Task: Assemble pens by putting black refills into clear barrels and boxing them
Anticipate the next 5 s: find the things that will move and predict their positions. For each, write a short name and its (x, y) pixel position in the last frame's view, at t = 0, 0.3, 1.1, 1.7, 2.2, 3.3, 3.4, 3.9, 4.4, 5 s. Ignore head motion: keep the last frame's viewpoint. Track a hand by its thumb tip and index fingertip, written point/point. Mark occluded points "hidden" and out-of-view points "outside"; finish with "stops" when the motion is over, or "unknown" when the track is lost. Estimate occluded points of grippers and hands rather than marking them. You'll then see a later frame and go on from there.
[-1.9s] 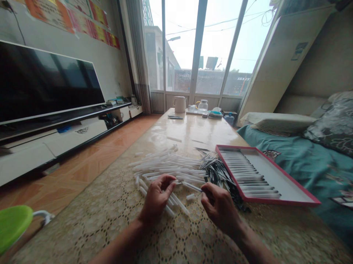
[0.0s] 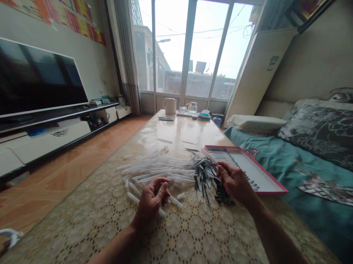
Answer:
clear pen with black refill: (216, 166) (239, 175) hidden hidden hidden hidden hidden hidden hidden hidden
clear pen barrel: hidden hidden hidden (181, 183) (165, 182) (158, 181) (158, 181) (160, 181) (161, 181) (158, 177)
left hand: (169, 183)/(169, 183) (168, 182)/(168, 182) (159, 178)/(159, 179) (175, 189)/(176, 191) (166, 182)/(169, 179) (157, 178)/(159, 178) (158, 178)/(159, 178) (160, 179)/(161, 178) (162, 179)/(162, 179) (155, 178)/(157, 176)
right hand: (218, 167)/(214, 169) (244, 171)/(240, 169) (193, 192)/(194, 195) (193, 187)/(197, 191) (202, 182)/(201, 182) (201, 195)/(198, 193) (201, 195)/(198, 194) (204, 193)/(201, 193) (203, 194)/(200, 193) (213, 182)/(212, 185)

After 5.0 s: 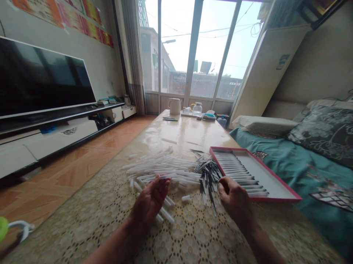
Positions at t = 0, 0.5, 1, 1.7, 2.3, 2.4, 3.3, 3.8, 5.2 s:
clear pen barrel: (163, 177) (165, 179) (170, 184) (171, 185) (173, 187) (173, 187) (174, 188) (174, 188) (177, 187)
black pen tip: hidden (222, 187) (196, 188) (196, 187) (194, 190) (194, 190) (194, 193) (194, 191) (196, 191)
left hand: (159, 179)/(162, 176) (163, 180)/(166, 178) (173, 184)/(175, 183) (174, 183)/(176, 183) (176, 186)/(178, 185) (176, 186)/(179, 185) (178, 188)/(180, 187) (178, 188)/(180, 187) (174, 186)/(176, 185)
right hand: (220, 185)/(219, 188) (225, 198)/(219, 195) (200, 189)/(198, 186) (197, 190)/(197, 189) (191, 195)/(193, 191) (192, 194)/(193, 192) (196, 192)/(195, 203) (193, 195)/(193, 199) (197, 192)/(198, 205)

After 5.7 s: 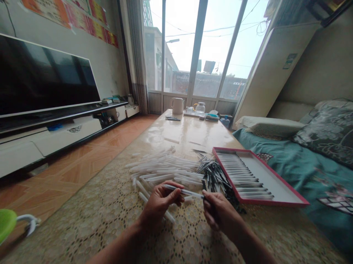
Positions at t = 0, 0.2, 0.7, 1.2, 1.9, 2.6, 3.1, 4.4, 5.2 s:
clear pen barrel: (183, 191) (182, 190) (201, 179) (200, 179) (191, 189) (185, 197) (185, 199) (252, 188) hidden
translucent pen cap: (188, 198) (188, 198) (188, 198) (184, 199) (177, 186) (177, 192) (178, 195) hidden hidden
left hand: (181, 190)/(183, 189) (181, 189)/(183, 188) (186, 201)/(192, 199) (182, 202)/(187, 204) (179, 185)/(178, 187) (179, 186)/(177, 192) (179, 189)/(178, 196) (174, 187)/(175, 182) (167, 180)/(167, 178)
right hand: (203, 189)/(206, 208) (207, 188)/(203, 195) (209, 187)/(205, 187) (209, 188)/(206, 185) (207, 196)/(203, 194) (195, 204)/(196, 211) (192, 205)/(194, 222) (266, 193)/(260, 196) (222, 190)/(218, 193)

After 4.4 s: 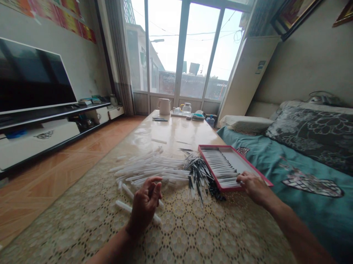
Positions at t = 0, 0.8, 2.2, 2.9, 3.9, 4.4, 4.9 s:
clear pen barrel: hidden hidden (163, 185) (151, 180) (151, 180) (150, 178) (155, 180)
black pen refill: hidden hidden hidden (204, 171) (173, 184) hidden hidden
left hand: (161, 186)/(161, 181) (153, 180)/(154, 178) (167, 184)/(167, 183) (152, 177)/(152, 180) (158, 179)/(157, 180) (151, 179)/(151, 177) (156, 180)/(156, 179)
right hand: (242, 182)/(237, 185) (205, 183)/(202, 186) (181, 188)/(180, 190) (206, 175)/(204, 175) (185, 186)/(182, 187) (203, 176)/(203, 179) (209, 189)/(205, 190)

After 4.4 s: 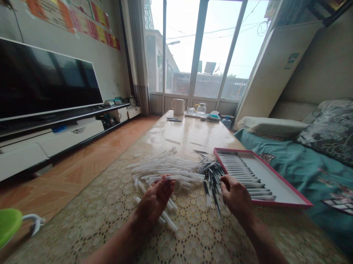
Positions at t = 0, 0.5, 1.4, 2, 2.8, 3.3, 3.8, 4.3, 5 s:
clear pen barrel: (164, 178) (170, 181) (175, 185) stops
black pen tip: hidden (223, 190) (194, 189) stops
left hand: (166, 179)/(165, 177) (171, 180)/(171, 179) (179, 186)/(180, 184) stops
right hand: (221, 182)/(220, 185) (227, 198)/(222, 197) (193, 193)/(194, 192) (195, 190)/(198, 202) (194, 191)/(196, 200) (194, 191)/(194, 196) (196, 189)/(195, 198) (194, 191)/(194, 198) (194, 191)/(195, 198)

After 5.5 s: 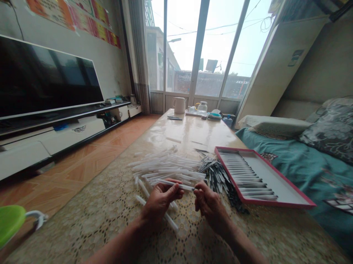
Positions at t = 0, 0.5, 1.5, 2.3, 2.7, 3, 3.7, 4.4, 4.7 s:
clear pen barrel: (176, 185) (177, 186) (198, 172) (194, 175) (191, 181) (189, 183) (185, 192) (185, 195) (203, 175)
translucent pen cap: hidden hidden hidden hidden (170, 178) (174, 180) (178, 187) (179, 191) hidden
left hand: (180, 185)/(181, 184) (180, 185)/(181, 184) (170, 183)/(173, 181) (171, 194)/(175, 192) (175, 180)/(173, 178) (176, 180)/(174, 180) (180, 184)/(178, 187) (181, 186)/(180, 190) (177, 182)/(175, 175)
right hand: (194, 190)/(195, 197) (194, 191)/(196, 201) (204, 185)/(201, 189) (203, 186)/(199, 183) (209, 188)/(205, 187) (208, 190)/(203, 188) (193, 196)/(195, 203) (191, 198)/(193, 212) (207, 182)/(204, 187)

